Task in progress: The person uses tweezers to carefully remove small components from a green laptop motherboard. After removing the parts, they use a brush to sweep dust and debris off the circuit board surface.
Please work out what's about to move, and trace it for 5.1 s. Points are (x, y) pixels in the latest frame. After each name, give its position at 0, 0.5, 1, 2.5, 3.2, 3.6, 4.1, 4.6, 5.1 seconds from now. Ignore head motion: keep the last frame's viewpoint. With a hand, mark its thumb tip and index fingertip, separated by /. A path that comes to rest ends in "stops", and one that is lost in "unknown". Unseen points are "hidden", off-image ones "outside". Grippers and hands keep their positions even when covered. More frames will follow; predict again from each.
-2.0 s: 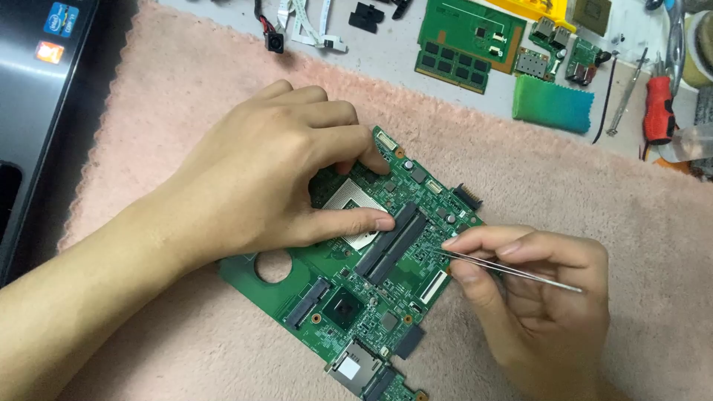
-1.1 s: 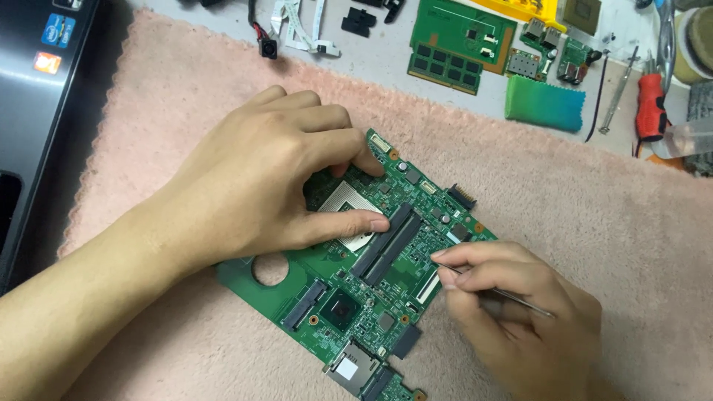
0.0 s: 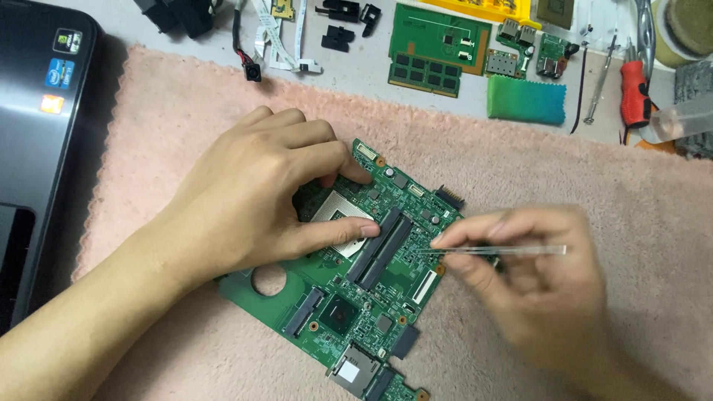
metal tweezers: (496, 251) (459, 220) (462, 222) (489, 299) (481, 300) stops
right hand: (455, 266)/(498, 238) (437, 242)/(454, 199) (437, 234)/(474, 210) (441, 279)/(453, 290) (435, 275)/(448, 294) (436, 277)/(448, 292) (434, 277)/(445, 293) stops

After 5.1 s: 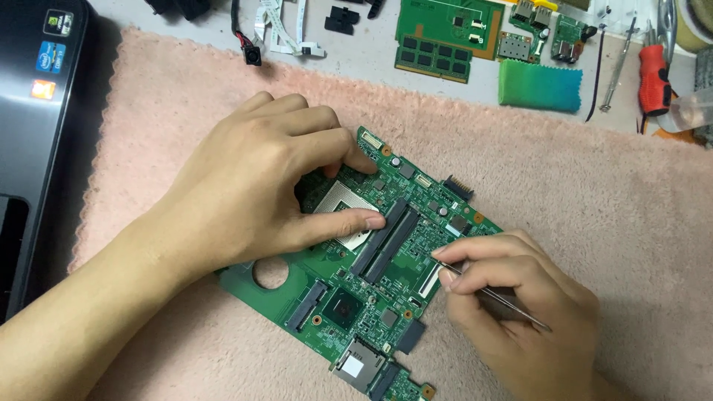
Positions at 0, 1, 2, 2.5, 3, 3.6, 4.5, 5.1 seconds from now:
metal tweezers: (491, 294) (490, 218) (489, 210) (499, 292) (492, 285) (481, 206) (508, 216) (497, 295)
right hand: (441, 270)/(455, 287) (465, 240)/(480, 225) (462, 231)/(476, 217) (449, 279)/(484, 281) (452, 269)/(479, 285) (453, 232)/(460, 220) (470, 240)/(487, 221) (447, 278)/(467, 290)

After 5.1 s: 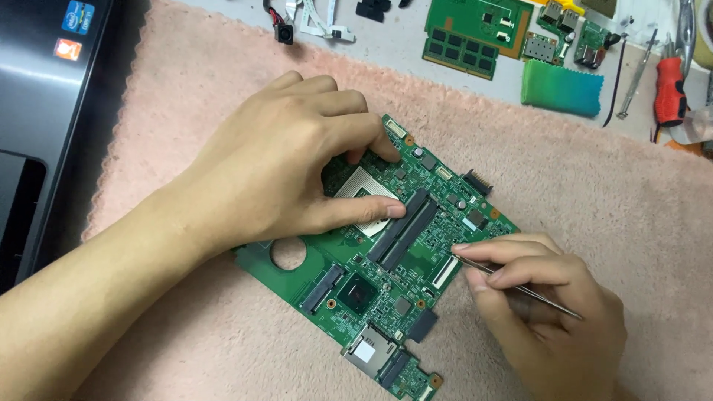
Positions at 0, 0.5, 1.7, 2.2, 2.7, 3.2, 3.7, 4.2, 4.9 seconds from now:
metal tweezers: (517, 286) (547, 231) (505, 223) (502, 222) (542, 214) (537, 198) (559, 187) (554, 235) (485, 289)
green laptop motherboard: (360, 229) (361, 230) (366, 229) (367, 230) (370, 228) (370, 229) (370, 222) (347, 216) (335, 215)
left hand: (402, 217)/(385, 164) (402, 218)/(387, 163) (409, 214)/(390, 163) (405, 215)/(391, 161) (408, 215)/(395, 159) (408, 214)/(395, 160) (425, 250)/(415, 147) (383, 232)/(413, 135) (385, 227)/(393, 162)
right hand: (466, 269)/(488, 280) (512, 244)/(546, 220) (469, 237)/(496, 223) (472, 231)/(497, 221) (507, 229)/(547, 213) (502, 219)/(533, 201) (532, 207)/(570, 182) (507, 258)/(555, 235) (438, 258)/(450, 275)

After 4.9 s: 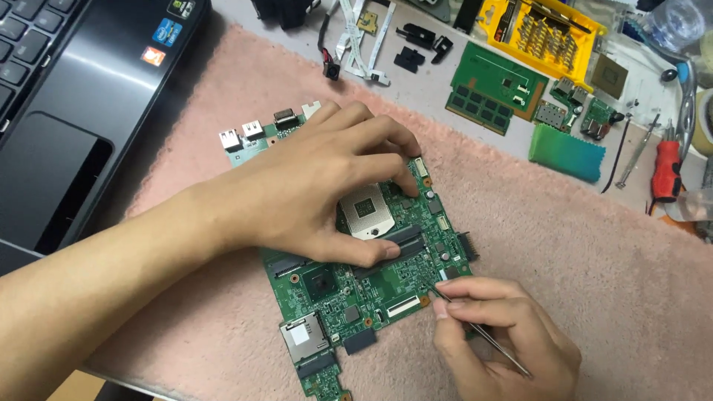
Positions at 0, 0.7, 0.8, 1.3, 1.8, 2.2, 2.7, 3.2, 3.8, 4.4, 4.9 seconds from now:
metal tweezers: (479, 330) (505, 316) (524, 288) (499, 286) (498, 286) (500, 333) (490, 332) (491, 325) (483, 301) (484, 299) (495, 291)
right hand: (438, 294)/(448, 312) (464, 288)/(496, 300) (474, 286)/(529, 284) (458, 288)/(494, 282) (458, 288)/(489, 285) (451, 309)/(491, 326) (443, 306)/(468, 327) (453, 313)/(498, 312) (450, 300)/(487, 302) (452, 298)/(488, 300) (462, 291)/(504, 291)

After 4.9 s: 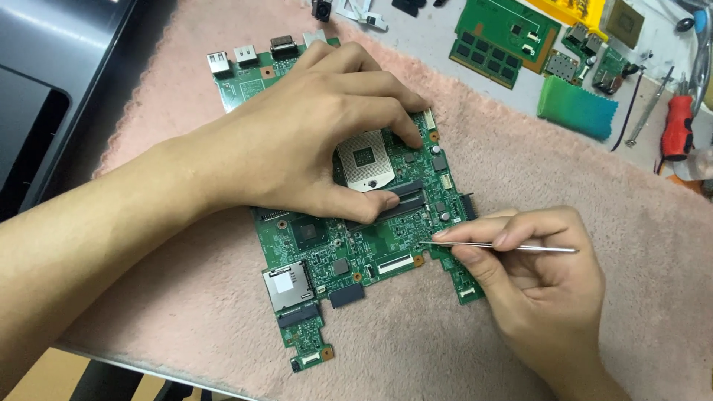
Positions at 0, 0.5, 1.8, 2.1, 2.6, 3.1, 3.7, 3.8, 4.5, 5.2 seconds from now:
metal tweezers: (498, 246) (491, 252) (500, 249) (498, 280) (488, 279) stops
right hand: (463, 248)/(507, 245) (454, 252)/(491, 250) (461, 249)/(502, 248) (446, 260)/(468, 270) (439, 259)/(453, 267) (437, 257)/(450, 270) (443, 253)/(458, 264) stops

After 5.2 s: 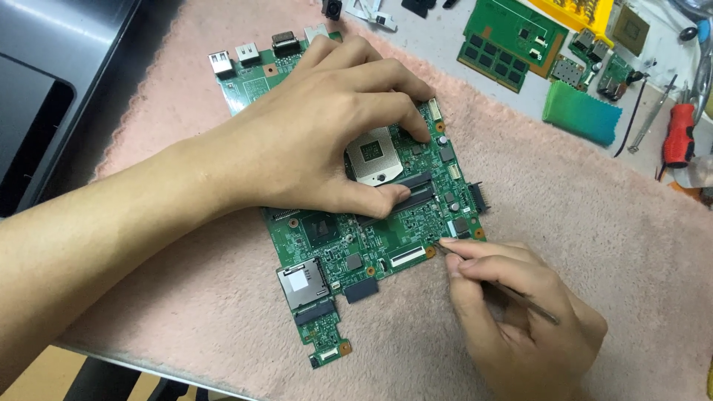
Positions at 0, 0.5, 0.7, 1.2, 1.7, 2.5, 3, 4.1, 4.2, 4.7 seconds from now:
metal tweezers: (497, 283) (511, 256) (508, 256) (511, 246) (508, 279) (526, 275) (515, 247) (495, 285) stops
right hand: (453, 252)/(463, 268) (465, 254)/(521, 251) (467, 253)/(517, 251) (472, 238)/(524, 243) (459, 257)/(503, 276) (476, 251)/(524, 268) (470, 245)/(516, 240) (452, 254)/(467, 269) stops

